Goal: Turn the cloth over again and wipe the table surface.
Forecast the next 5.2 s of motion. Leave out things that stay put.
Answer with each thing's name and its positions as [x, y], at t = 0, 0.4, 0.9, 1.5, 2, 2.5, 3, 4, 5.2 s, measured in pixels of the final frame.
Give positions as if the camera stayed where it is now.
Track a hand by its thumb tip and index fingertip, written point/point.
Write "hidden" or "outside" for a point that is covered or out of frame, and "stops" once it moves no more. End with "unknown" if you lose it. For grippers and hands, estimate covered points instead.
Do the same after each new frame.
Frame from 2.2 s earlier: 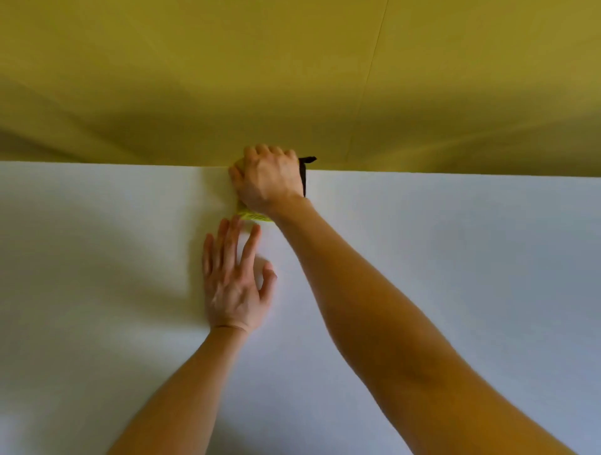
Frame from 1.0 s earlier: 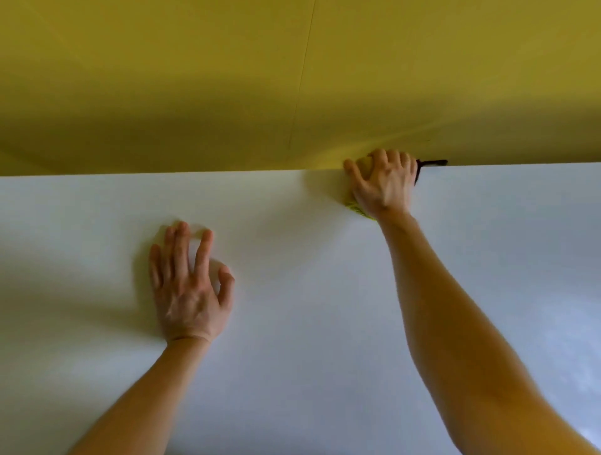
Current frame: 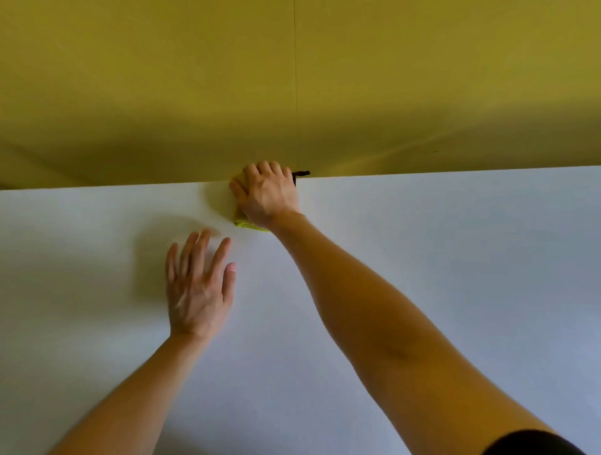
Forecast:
yellow cleaning cloth with black trim: [257, 204] [472, 192] [422, 193] [365, 201] [380, 197] [496, 187] [471, 191] [493, 194] outside
left hand: [226, 257]/[220, 234] [368, 252]/[357, 227] [364, 254]/[353, 229] [361, 254]/[350, 228] [362, 253]/[352, 227] [366, 253]/[354, 227] [366, 253]/[355, 227] [469, 244]/[463, 217] [522, 242]/[510, 215]
right hand: [235, 182]/[252, 183] [457, 168]/[463, 171] [407, 172]/[413, 178] [350, 179]/[357, 178] [361, 177]/[372, 181] [481, 164]/[486, 173] [457, 169]/[460, 173] [476, 171]/[478, 174] outside

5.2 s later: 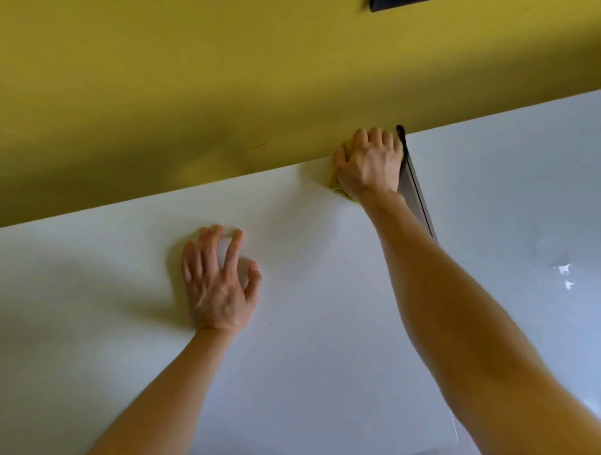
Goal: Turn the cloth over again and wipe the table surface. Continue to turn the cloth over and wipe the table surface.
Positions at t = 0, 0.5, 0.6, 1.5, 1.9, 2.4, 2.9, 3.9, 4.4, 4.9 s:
yellow cleaning cloth with black trim: [359, 172] [379, 173] [369, 166] [393, 278] [416, 412] outside outside [563, 331] [554, 261] [548, 297]
left hand: [247, 258]/[233, 230] [248, 259]/[234, 232] [247, 260]/[233, 232] [248, 261]/[236, 233] [336, 384]/[332, 335] outside outside [466, 300]/[474, 207] [466, 305]/[462, 205] [466, 259]/[444, 156]
right hand: [343, 148]/[357, 153] [361, 147]/[371, 148] [359, 149]/[371, 146] [394, 275]/[414, 263] [442, 378]/[456, 362] outside outside [520, 341]/[543, 296] [518, 272]/[535, 231] [507, 321]/[517, 271]

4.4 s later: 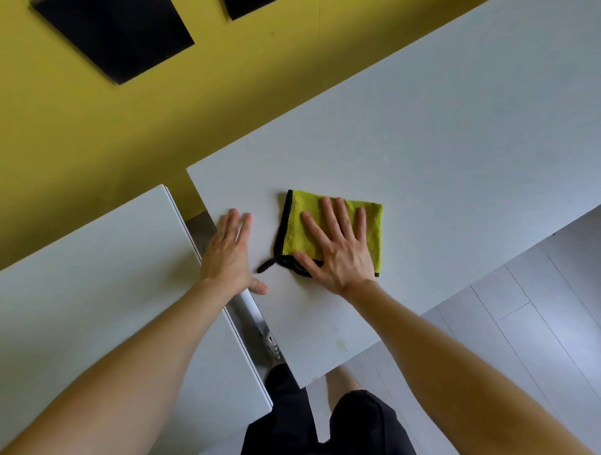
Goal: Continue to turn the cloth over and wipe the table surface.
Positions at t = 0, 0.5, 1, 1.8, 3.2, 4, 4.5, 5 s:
yellow cleaning cloth with black trim: [330, 233] [327, 265] [300, 210] [274, 185] [216, 174] [242, 219] [248, 218] [240, 215]
left hand: [272, 291]/[243, 208] [257, 252]/[219, 172] [240, 238]/[221, 166] [239, 235]/[201, 160] [233, 226]/[159, 200] [211, 248]/[162, 199] [182, 211]/[217, 181] [173, 204]/[203, 179]
right hand: [299, 251]/[310, 211] [298, 295]/[298, 250] [269, 228]/[280, 191] [250, 202]/[264, 163] [199, 196]/[194, 166] [230, 244]/[213, 214] [236, 241]/[226, 209] [224, 240]/[213, 208]

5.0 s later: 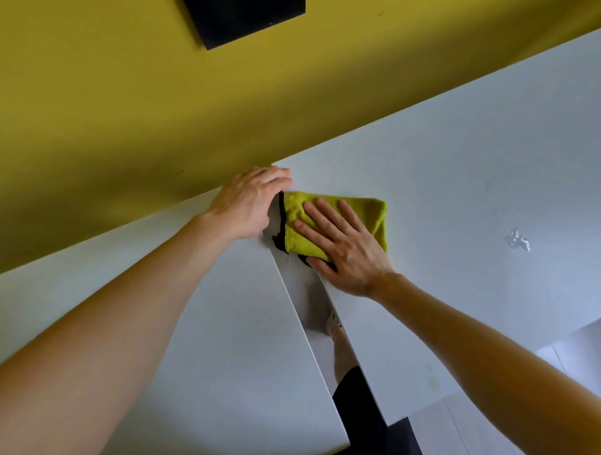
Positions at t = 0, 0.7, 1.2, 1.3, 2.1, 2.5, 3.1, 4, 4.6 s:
yellow cleaning cloth with black trim: [332, 227] [354, 292] [392, 300] [427, 264] [398, 360] [534, 270] [524, 203] [403, 253] [386, 185]
left hand: [253, 204]/[287, 178] [306, 223]/[287, 176] [344, 270]/[331, 230] [339, 272]/[331, 239] [368, 317]/[349, 248] [382, 323]/[348, 245] [385, 317]/[356, 243] [355, 269]/[317, 192] [363, 274]/[315, 191]
right hand: [309, 253]/[301, 215] [341, 320]/[323, 286] [377, 321]/[366, 286] [402, 274]/[408, 238] [379, 385]/[371, 349] [486, 284]/[503, 244] [488, 211]/[501, 171] [386, 286]/[370, 247] [368, 218]/[353, 179]

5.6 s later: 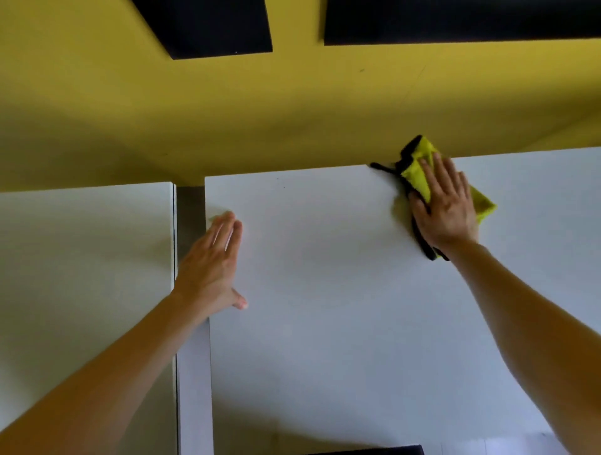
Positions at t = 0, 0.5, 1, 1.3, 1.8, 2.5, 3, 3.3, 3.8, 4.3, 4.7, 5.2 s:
yellow cleaning cloth with black trim: [439, 192] [381, 199] [346, 206] [527, 203] [490, 206] [560, 223] [544, 257] [444, 312] [440, 341] [530, 351] [565, 362] [515, 379]
left hand: [258, 308]/[240, 216] [298, 301]/[274, 227] [292, 303]/[272, 232] [338, 283]/[310, 235] [394, 272]/[384, 247] [387, 274]/[385, 248] [386, 273]/[388, 247] [387, 275]/[391, 247] [370, 289]/[377, 266] [367, 306]/[374, 279] [376, 307]/[367, 277] [455, 305]/[435, 277]
right hand: [413, 192]/[427, 159] [358, 204]/[363, 171] [311, 226]/[299, 197] [495, 195]/[509, 167] [466, 204]/[467, 172] [536, 207]/[553, 183] [527, 249]/[543, 225] [421, 321]/[418, 275] [407, 340]/[420, 302] [503, 336]/[531, 313] [541, 358]/[555, 325] [498, 389]/[491, 345]

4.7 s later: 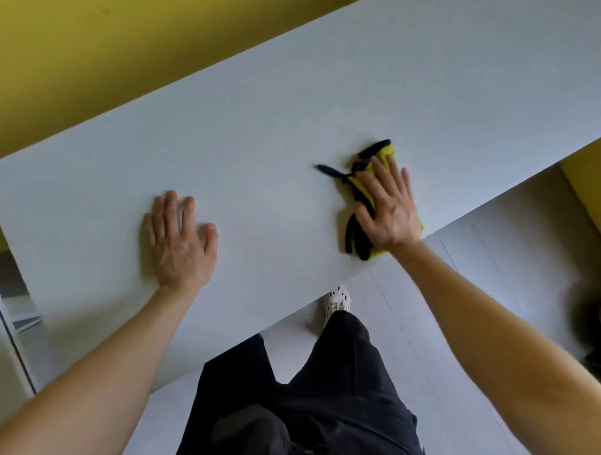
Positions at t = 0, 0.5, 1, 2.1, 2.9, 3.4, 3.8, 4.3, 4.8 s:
yellow cleaning cloth with black trim: [377, 199] [346, 232] [348, 223] [383, 100] [334, 140] [324, 90] [391, 36] [390, 14] [367, 23]
left hand: [203, 223]/[184, 200] [270, 191]/[247, 175] [290, 159]/[276, 133] [287, 160]/[277, 132] [287, 165]/[273, 140] [275, 129]/[253, 107] [281, 116]/[262, 96] [281, 117]/[262, 96] [280, 122]/[261, 97]
right hand: [358, 204]/[361, 172] [333, 246]/[315, 212] [332, 238]/[316, 210] [364, 106]/[366, 73] [332, 156]/[303, 144] [306, 109]/[287, 84] [370, 42]/[379, 14] [376, 16]/outside [355, 27]/[353, 1]

